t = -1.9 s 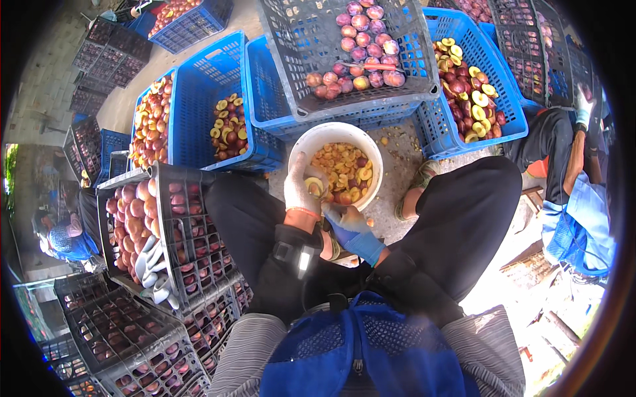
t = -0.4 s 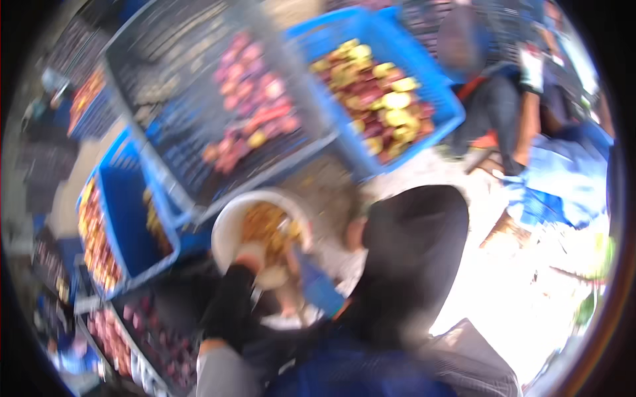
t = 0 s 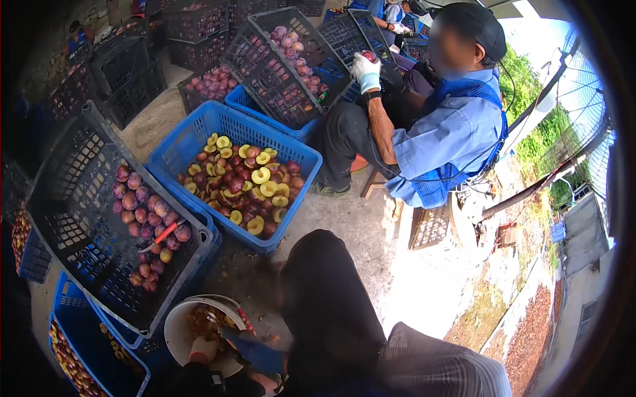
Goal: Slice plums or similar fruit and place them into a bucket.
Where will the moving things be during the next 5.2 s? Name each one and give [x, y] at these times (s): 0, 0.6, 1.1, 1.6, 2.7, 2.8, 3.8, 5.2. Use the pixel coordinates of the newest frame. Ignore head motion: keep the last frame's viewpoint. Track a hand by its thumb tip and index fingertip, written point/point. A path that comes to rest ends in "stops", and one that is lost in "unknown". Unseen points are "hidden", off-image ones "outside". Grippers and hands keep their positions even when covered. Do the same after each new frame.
metal pitting tool with orange handle: [220, 329] [221, 342] [223, 354] [211, 377] [226, 393] [224, 393] [225, 326] [210, 376]
yellow-fleshed plum half: hidden hidden [185, 376] [190, 378] [201, 384] [200, 385] hidden hidden
left hand: [216, 344]/[212, 341] [204, 360]/[193, 346] [200, 374]/[182, 371] [177, 372]/[178, 366] [180, 372]/[201, 378] [180, 371]/[203, 378] [142, 364]/[139, 369] [173, 364]/[185, 359]
right hand: [227, 330]/[220, 337] [222, 357]/[212, 352] [224, 364]/[216, 354] [212, 383]/[219, 376] [218, 387]/outside [218, 388]/outside [225, 324]/[228, 343] [213, 382]/[216, 375]

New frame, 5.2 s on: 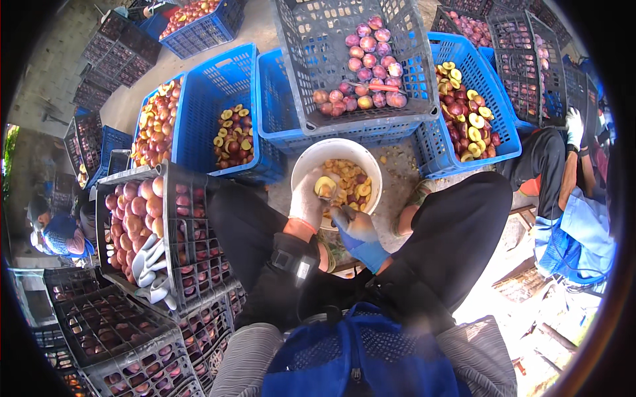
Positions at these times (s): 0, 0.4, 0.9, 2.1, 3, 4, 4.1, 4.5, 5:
metal pitting tool with orange handle: [333, 205] [332, 207] [331, 211] [334, 211] [334, 215] [345, 198] [357, 190] [389, 182] [391, 177]
yellow-fleshed plum half: [325, 187] [324, 188] [322, 194] [325, 195] [326, 198] [257, 155] hidden hidden hidden
left hand: [314, 168]/[328, 175] [317, 168]/[327, 177] [309, 171]/[324, 184] [313, 177]/[325, 186] [313, 176]/[329, 189] [250, 142]/[258, 146] [241, 131]/[241, 136] [331, 194]/[331, 194] [340, 185]/[333, 185]
right hand: [333, 211]/[334, 211] [332, 211]/[332, 214] [329, 215]/[328, 218] [333, 217]/[331, 219] [335, 215]/[330, 227] [350, 195]/[340, 216] [362, 191]/[350, 211] [394, 181]/[376, 193] [397, 179]/[376, 192]

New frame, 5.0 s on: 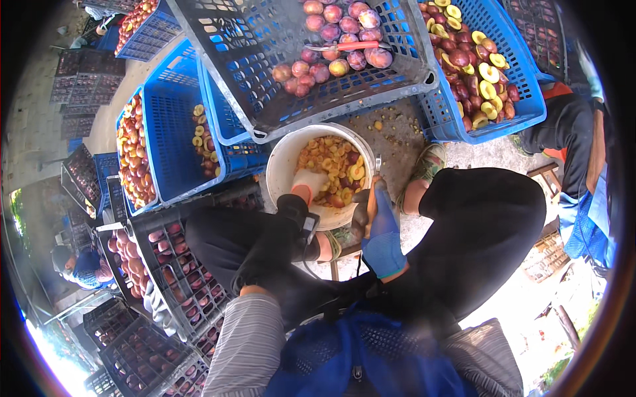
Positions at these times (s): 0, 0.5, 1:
metal pitting tool with orange handle: [375, 182] [337, 204] [304, 238]
yellow-fleshed plum half: hidden [322, 209] [285, 222]
left hand: [326, 175]/[319, 173] [314, 204]/[330, 196] [257, 200]/[286, 208]
right hand: [383, 184]/[357, 202] [329, 214]/[324, 225] [302, 247]/[308, 239]

